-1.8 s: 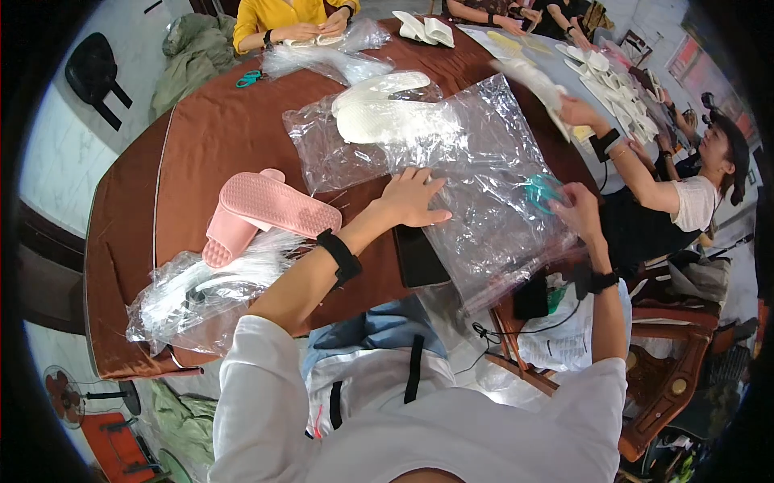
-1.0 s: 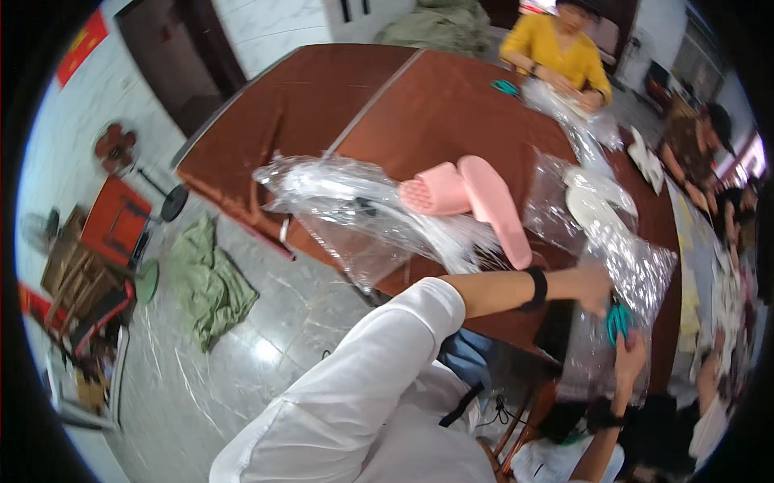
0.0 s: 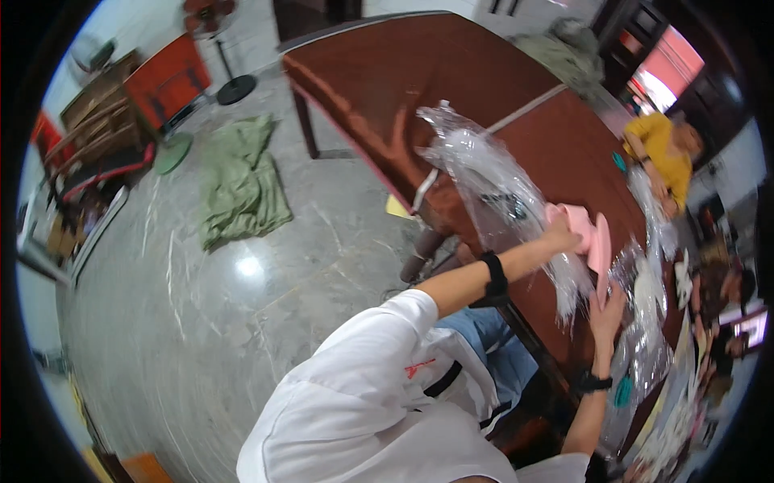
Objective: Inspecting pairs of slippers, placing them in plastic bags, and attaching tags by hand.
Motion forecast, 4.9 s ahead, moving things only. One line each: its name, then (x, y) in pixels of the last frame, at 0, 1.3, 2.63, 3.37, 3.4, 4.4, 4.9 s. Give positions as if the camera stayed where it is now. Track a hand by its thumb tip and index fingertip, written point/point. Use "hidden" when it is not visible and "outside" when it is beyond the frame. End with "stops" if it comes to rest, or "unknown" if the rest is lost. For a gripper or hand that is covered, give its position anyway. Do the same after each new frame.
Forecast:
pink slipper: (601, 256) (615, 292) (570, 329) stops
pink slipper: (572, 226) (586, 269) (537, 285) (544, 286) stops
left hand: (579, 240)/(564, 211) (589, 228)/(578, 229) (576, 283)/(579, 282) (578, 274)/(578, 271) (578, 273)/(578, 269) (589, 266)/(584, 267) (600, 272)/(594, 273)
right hand: (594, 295)/(611, 280) (627, 328)/(625, 322) (581, 351)/(595, 340) (584, 287)/(586, 284) (585, 285)/(586, 282) (597, 277)/(597, 281) (598, 288)/(600, 283)

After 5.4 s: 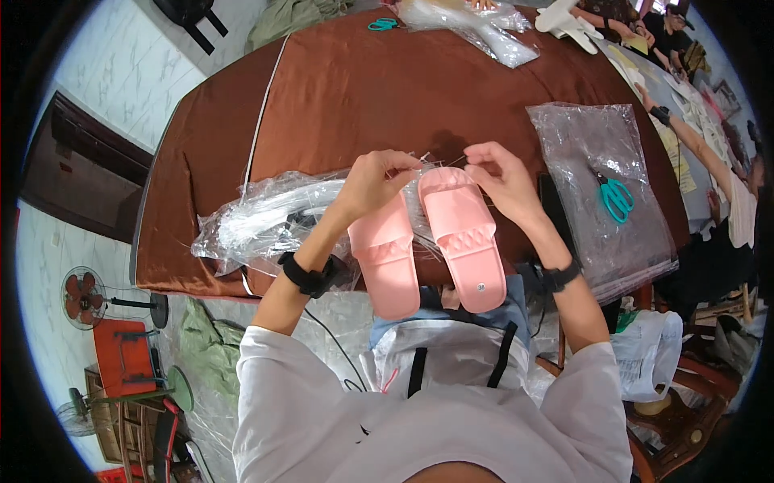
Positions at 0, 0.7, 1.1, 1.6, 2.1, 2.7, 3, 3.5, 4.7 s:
pink slipper: (462, 239) (460, 242) (461, 241) (461, 242) (460, 223) (488, 189) (605, 150) hidden (657, 172)
pink slipper: (385, 250) (385, 250) (385, 250) (385, 250) (386, 245) (436, 248) (560, 236) (661, 188) (633, 167)
thin white plastic tag fastener: (433, 163) (411, 154) (407, 152) (424, 158) hidden hidden hidden hidden hidden
left hand: (413, 171)/(417, 157) (408, 165)/(403, 165) (408, 163)/(406, 164) (415, 168)/(416, 162) (390, 199)/(387, 190) (433, 190)/(430, 189) (416, 173)/(423, 162) (383, 254)/(383, 241) (326, 245)/(324, 235)
right hand: (470, 169)/(469, 155) (492, 233)/(492, 211) (472, 184)/(468, 171) (445, 166)/(445, 157) (440, 274)/(458, 236) (464, 248)/(477, 231) (606, 239)/(615, 225) (680, 181)/(678, 179) (461, 255)/(459, 232)

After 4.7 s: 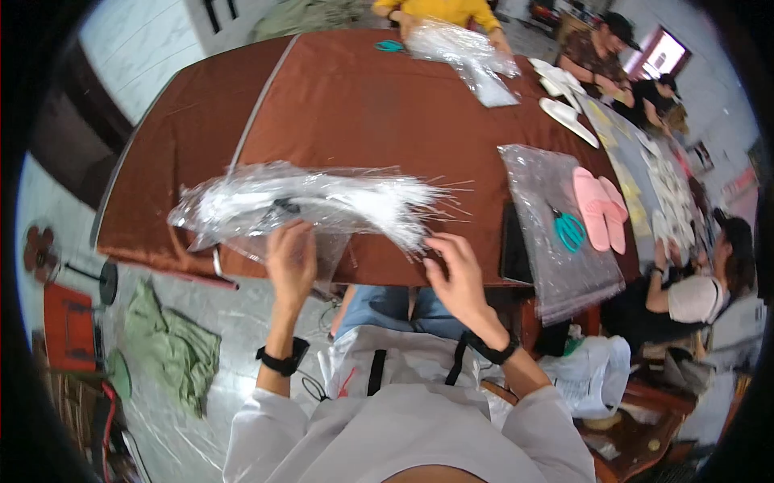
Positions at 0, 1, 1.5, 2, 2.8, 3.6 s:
left hand: (308, 236)/(308, 225) (324, 240)/(310, 213) (295, 229)/(294, 210) (297, 208)/(300, 187) (139, 287)/(137, 261) (110, 363)/(107, 342)
right hand: (431, 261)/(433, 240) (411, 269)/(426, 237) (444, 355)/(439, 355) (466, 438)/(468, 435) (484, 264)/(497, 255) (322, 370)/(333, 372)

